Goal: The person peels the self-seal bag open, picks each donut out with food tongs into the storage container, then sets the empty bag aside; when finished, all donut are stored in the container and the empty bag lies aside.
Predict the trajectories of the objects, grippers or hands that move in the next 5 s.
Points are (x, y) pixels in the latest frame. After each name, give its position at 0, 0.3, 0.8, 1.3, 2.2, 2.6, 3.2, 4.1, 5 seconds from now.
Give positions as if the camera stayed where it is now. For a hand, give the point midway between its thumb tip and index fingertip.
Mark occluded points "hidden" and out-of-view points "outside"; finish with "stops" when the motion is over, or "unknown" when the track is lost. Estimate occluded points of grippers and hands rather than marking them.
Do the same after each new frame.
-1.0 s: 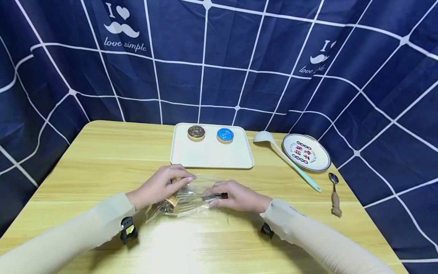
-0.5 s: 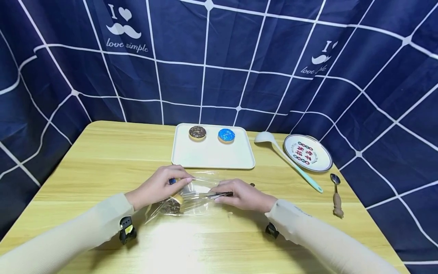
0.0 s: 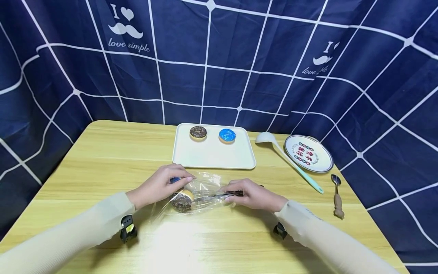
metal food tongs: (220, 196) (220, 195) (218, 196) (227, 192) (270, 172) (243, 159) (221, 160) (226, 158) (239, 161)
chocolate sprinkled donut: (183, 201) (181, 201) (181, 201) (191, 197) (237, 166) (214, 152) (195, 154) stops
right hand: (226, 199) (227, 199) (225, 201) (236, 194) (281, 175) (255, 164) (233, 165) (235, 163) (250, 166)

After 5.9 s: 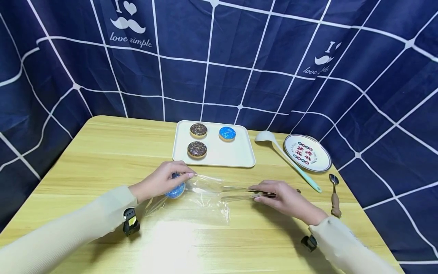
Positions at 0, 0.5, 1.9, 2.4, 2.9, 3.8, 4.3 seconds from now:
metal food tongs: (255, 194) (235, 191) (231, 189) (221, 187) (219, 188) (228, 190) (247, 190)
blue sprinkled donut: (175, 187) (175, 187) (175, 187) (175, 187) (176, 188) (186, 190) (207, 186)
right hand: (259, 195) (238, 192) (234, 191) (226, 191) (224, 191) (235, 194) (257, 195)

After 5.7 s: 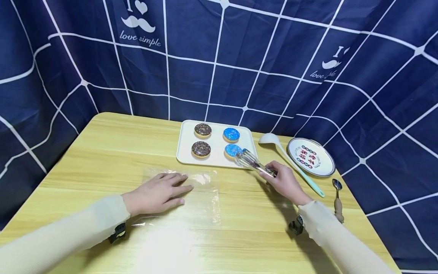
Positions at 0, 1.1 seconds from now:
metal food tongs: (257, 165) (282, 169)
right hand: (269, 173) (293, 174)

